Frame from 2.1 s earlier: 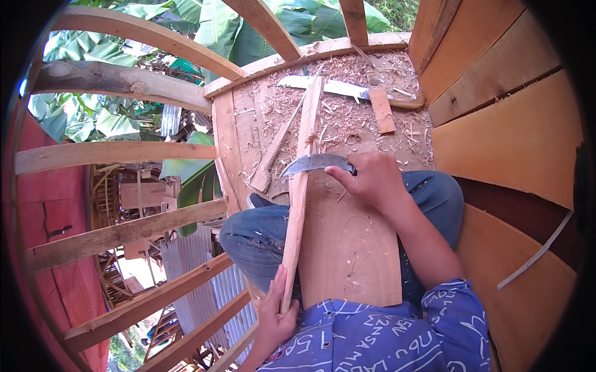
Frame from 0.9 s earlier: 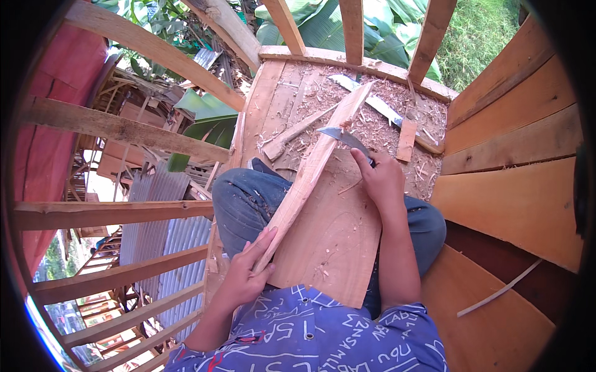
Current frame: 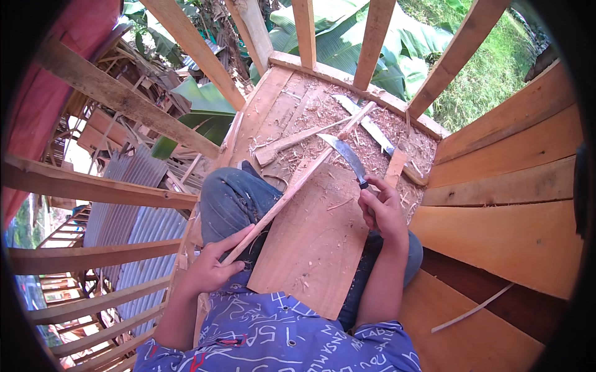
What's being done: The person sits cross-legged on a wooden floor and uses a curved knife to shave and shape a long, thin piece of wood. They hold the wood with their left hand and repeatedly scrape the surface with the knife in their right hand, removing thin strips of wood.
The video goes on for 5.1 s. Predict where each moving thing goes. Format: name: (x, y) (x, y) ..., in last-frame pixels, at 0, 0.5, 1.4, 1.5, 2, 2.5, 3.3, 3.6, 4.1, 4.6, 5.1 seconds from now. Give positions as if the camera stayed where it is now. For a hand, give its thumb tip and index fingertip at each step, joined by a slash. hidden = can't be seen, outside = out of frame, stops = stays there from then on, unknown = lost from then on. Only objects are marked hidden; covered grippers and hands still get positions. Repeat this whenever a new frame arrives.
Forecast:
curved carving knife: (349, 156) (334, 176) (410, 147) (403, 147) (399, 152) (420, 154) (311, 204) (307, 206) (314, 198) (308, 187) (311, 189)
long notched wooden plank: (300, 182) (298, 186) (294, 185) (280, 195) (266, 182) (265, 174) (310, 230) stops
left hand: (242, 267)/(251, 226) (249, 267)/(256, 227) (236, 245)/(251, 209) (230, 245)/(241, 209) (200, 266)/(203, 221) (212, 254)/(210, 211) unknown
right hand: (359, 196)/(352, 186) (358, 209)/(351, 197) (404, 169)/(403, 168) (399, 170)/(398, 168) (389, 175)/(392, 175) (399, 181)/(409, 179) (302, 233)/(318, 227) (304, 237)/(318, 234) (302, 229)/(314, 225) (307, 222)/(318, 221) (300, 218)/(310, 216)

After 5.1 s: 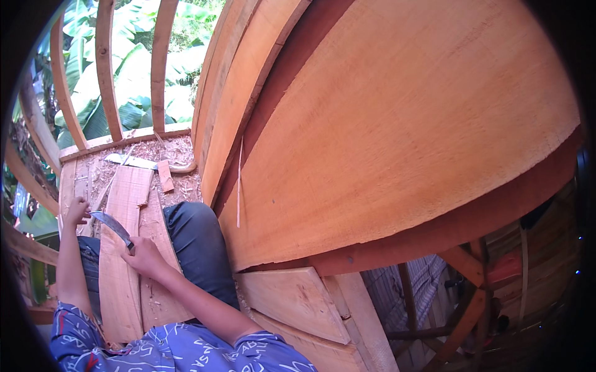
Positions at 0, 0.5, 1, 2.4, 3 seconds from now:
curved carving knife: (116, 228) (116, 227) (120, 228) (143, 209) (105, 242)
left hand: (89, 202)/(89, 202) (98, 226)/(94, 228) (100, 234)/(94, 234) (92, 197)/(89, 203) (39, 216)/(41, 229)
right hand: (124, 253)/(131, 249) (126, 253)/(133, 248) (126, 253)/(134, 247) (131, 230)/(139, 238) (99, 254)/(99, 262)

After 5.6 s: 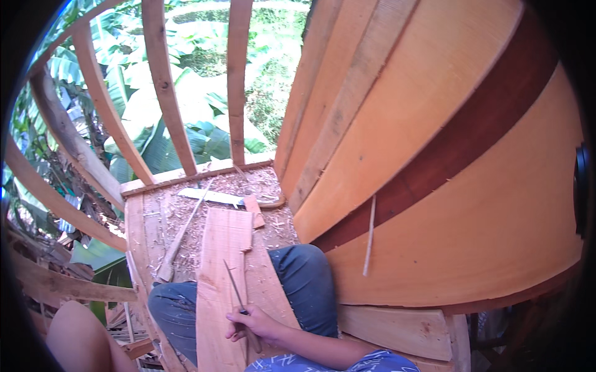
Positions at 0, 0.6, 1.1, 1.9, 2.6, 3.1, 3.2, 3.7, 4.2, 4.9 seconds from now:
curved carving knife: (237, 295) (253, 288) (257, 283) (274, 287) (234, 291) (252, 268) (251, 273) (245, 288) (256, 270) (243, 292)
left hand: (77, 346)/(52, 323) (73, 338)/(42, 306) unknown
right hand: (226, 313)/(231, 322) (241, 306)/(243, 314) (248, 302)/(256, 305) (279, 300)/(291, 300) (242, 300)/(258, 305) (255, 275)/(274, 282) (252, 283)/(273, 290) (246, 294)/(277, 293) (257, 275)/(287, 275) (251, 291)/(279, 293)

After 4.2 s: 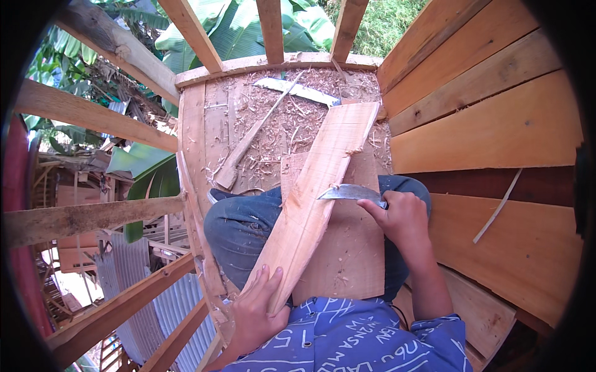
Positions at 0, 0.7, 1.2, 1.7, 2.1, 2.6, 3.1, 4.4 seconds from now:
curved carving knife: (356, 193) (335, 219) (366, 177) (348, 201) (365, 177) (368, 173) (348, 209) (304, 183)
long notched wooden plank: (310, 200) (314, 200) (313, 201) (318, 202) (320, 201) (317, 201) (316, 198) (285, 186)
left hand: (282, 306)/(279, 269) (282, 308)/(280, 271) (285, 308)/(283, 271) (285, 310)/(282, 272) (281, 310)/(279, 272) (275, 308)/(275, 270) (275, 308)/(273, 270) (248, 297)/(248, 262)
right hand: (359, 202)/(387, 207) (349, 221)/(374, 228) (368, 194)/(388, 207) (366, 201)/(379, 204) (376, 213)/(372, 206) (381, 219)/(381, 199) (378, 234)/(368, 224) (316, 204)/(337, 209)

